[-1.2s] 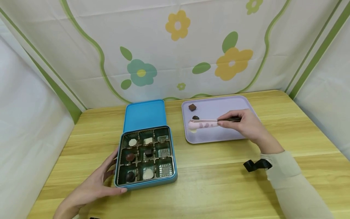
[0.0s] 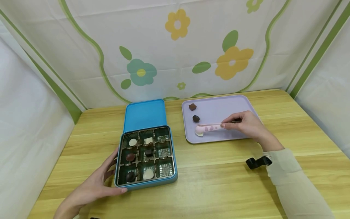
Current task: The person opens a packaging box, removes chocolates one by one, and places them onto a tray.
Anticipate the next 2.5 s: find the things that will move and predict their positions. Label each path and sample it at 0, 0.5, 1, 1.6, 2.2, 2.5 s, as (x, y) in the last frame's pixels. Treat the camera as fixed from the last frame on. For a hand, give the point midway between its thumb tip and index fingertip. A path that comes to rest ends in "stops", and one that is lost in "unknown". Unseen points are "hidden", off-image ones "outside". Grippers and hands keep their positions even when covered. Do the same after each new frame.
pink-tipped metal tongs: (217, 127) (218, 124) (218, 125) (218, 125) (213, 120) (203, 125)
right hand: (223, 125) (224, 123) (224, 124) (224, 123) (219, 120) (209, 125)

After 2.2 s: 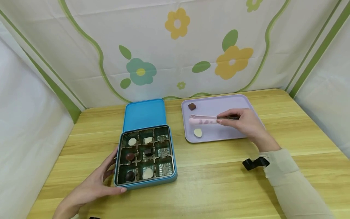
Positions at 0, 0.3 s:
pink-tipped metal tongs: (213, 120) (202, 125)
right hand: (218, 119) (209, 124)

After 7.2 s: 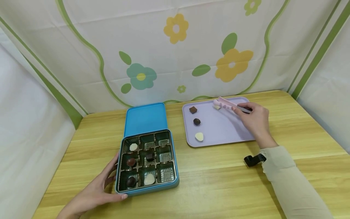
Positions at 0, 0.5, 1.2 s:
pink-tipped metal tongs: (231, 106) (227, 104) (206, 112)
right hand: (237, 106) (232, 105) (211, 113)

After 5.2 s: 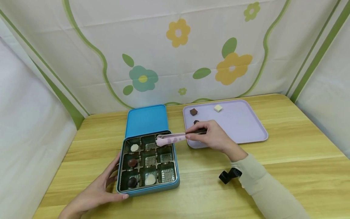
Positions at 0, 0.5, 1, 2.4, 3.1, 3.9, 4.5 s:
pink-tipped metal tongs: (181, 137) (185, 131) (198, 128) (241, 122) stops
dark square chocolate: hidden hidden (179, 134) (222, 122) (221, 121) stops
right hand: (186, 136) (191, 132) (204, 129) (246, 123) stops

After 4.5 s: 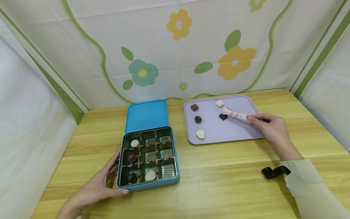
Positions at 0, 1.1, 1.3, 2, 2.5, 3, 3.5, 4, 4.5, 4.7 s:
pink-tipped metal tongs: (243, 117) (209, 124) (200, 127) (170, 141) (168, 155) (159, 164) (156, 165) (157, 164) (166, 156) (170, 153)
white rounded chocolate: (150, 175) (150, 175) (150, 175) (150, 175) (150, 175) (150, 175) (150, 175) (150, 172) (151, 169) (153, 167)
right hand: (250, 117) (215, 125) (205, 129) (175, 140) (173, 156) (162, 164) (157, 165) (160, 163) (170, 156) (174, 153)

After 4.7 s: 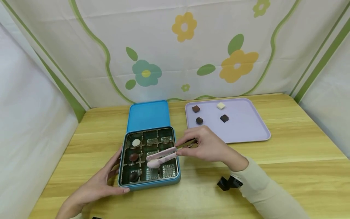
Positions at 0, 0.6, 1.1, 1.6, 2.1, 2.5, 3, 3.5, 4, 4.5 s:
pink-tipped metal tongs: (172, 153) (190, 147) (213, 142) (221, 134) (235, 134) (251, 134) (251, 133) (253, 131) (254, 128) (227, 125)
white rounded chocolate: (154, 166) (171, 159) (193, 149) (199, 140) (213, 138) (229, 136) (230, 135) (231, 132) stops
right hand: (176, 153) (197, 146) (220, 140) (229, 134) (243, 134) (259, 135) (259, 133) (260, 133) (262, 130) (234, 126)

